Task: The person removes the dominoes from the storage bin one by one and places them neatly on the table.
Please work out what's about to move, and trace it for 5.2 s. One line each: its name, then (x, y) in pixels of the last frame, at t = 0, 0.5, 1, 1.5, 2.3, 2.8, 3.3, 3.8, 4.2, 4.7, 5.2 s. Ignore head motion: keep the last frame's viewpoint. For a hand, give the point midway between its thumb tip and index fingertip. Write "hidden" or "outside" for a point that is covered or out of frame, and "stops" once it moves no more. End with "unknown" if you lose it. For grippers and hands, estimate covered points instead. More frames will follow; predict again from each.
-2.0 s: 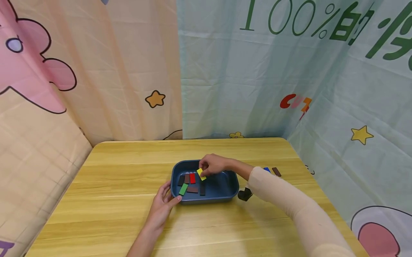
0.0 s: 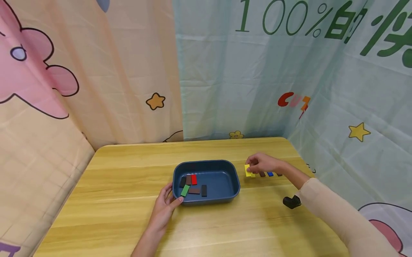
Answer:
yellow domino: (248, 171) (254, 183) (256, 187) stops
black domino: (204, 191) (204, 191) (204, 191) (204, 191) (204, 191) (204, 191) (204, 191) (204, 191) (203, 189) (204, 188) (204, 180)
right hand: (246, 170) (252, 183) (254, 186) (254, 186) (243, 169) (229, 167) (215, 170) (203, 180) (200, 187) (201, 186) (200, 179)

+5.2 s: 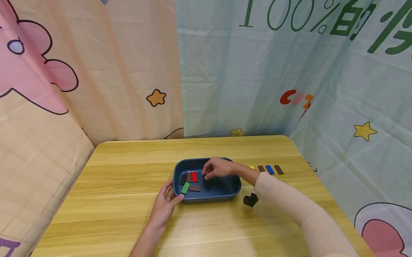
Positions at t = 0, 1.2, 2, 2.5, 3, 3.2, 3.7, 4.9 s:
black domino: (205, 179) (227, 166) (246, 170) (259, 176) (267, 185) stops
right hand: (202, 178) (222, 167) (243, 168) (255, 174) (264, 184) (264, 184) (265, 184) (250, 173)

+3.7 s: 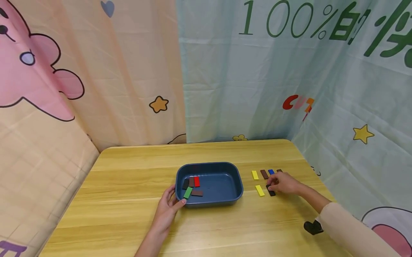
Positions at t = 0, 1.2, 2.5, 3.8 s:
right hand: (268, 189) (253, 177) (230, 171) (212, 175)

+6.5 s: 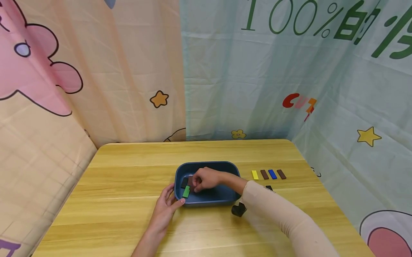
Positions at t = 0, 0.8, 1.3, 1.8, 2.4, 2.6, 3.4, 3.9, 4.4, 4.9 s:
brown domino: (192, 190) (196, 179) (206, 176) (214, 173) (223, 171) (226, 172) (244, 172) (257, 175) (270, 182) (279, 190)
right hand: (193, 191) (197, 183) (205, 180) (213, 177) (222, 174) (224, 174) (244, 175) (257, 178) (270, 185) (278, 192)

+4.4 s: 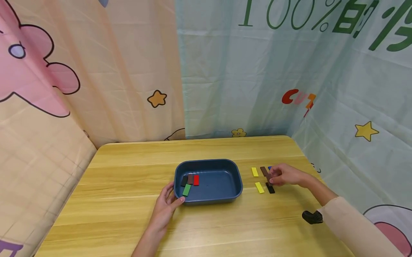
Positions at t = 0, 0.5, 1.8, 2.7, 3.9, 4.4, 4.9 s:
brown domino: (269, 178) (279, 186) stops
right hand: (269, 182) (278, 188) (280, 185) (259, 170) (219, 171) (210, 174) (203, 178)

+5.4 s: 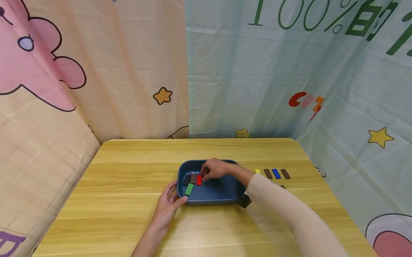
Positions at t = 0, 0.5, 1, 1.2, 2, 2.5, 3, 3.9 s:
red domino: (199, 180) (198, 179) (199, 179) (200, 178) (210, 172) (218, 170) (226, 167) (246, 168)
right hand: (200, 178) (197, 181) (198, 180) (198, 179) (208, 172) (215, 170) (222, 167) (244, 167)

